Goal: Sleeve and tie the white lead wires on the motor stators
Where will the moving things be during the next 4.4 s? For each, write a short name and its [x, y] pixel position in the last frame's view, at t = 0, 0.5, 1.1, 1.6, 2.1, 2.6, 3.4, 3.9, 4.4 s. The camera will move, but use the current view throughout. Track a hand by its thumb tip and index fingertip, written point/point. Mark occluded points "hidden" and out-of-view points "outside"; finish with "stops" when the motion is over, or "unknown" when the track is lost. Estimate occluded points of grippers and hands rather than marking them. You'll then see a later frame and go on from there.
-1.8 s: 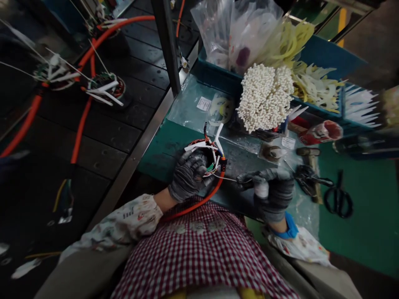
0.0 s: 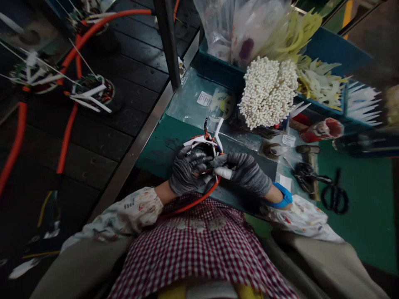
left hand: [210, 173]/[213, 166] [211, 171]/[210, 167] [211, 171]/[213, 165] [210, 171]/[212, 164] [195, 166]/[206, 168] [183, 166]/[193, 166] [202, 168]/[197, 162] [201, 167]/[198, 163] [201, 168]/[201, 163]
right hand: [214, 170]/[211, 166] [216, 165]/[213, 163] [216, 170]/[212, 168] [217, 183]/[210, 184] [216, 154]/[221, 136] [207, 134]/[210, 128] [271, 129]/[278, 129] [234, 182]/[238, 194] unknown

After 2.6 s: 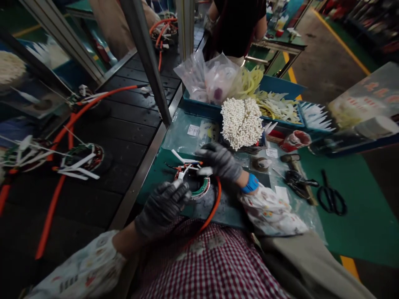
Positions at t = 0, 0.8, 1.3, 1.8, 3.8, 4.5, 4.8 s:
motor stator with white leads and orange cable: [193, 181] [194, 178] [194, 178] [194, 176] [192, 176] [199, 195] [203, 198]
thin white cable tie: hidden hidden [206, 200] hidden [192, 182] [206, 212] [206, 212]
left hand: [182, 195]/[191, 193] [201, 193]/[194, 188] [200, 192]/[195, 189] [199, 194]/[198, 188] [183, 179]/[183, 165] [192, 192]/[195, 177] [197, 200]/[201, 185]
right hand: [199, 160]/[201, 155] [248, 151]/[253, 151] [231, 203]/[238, 214] unknown

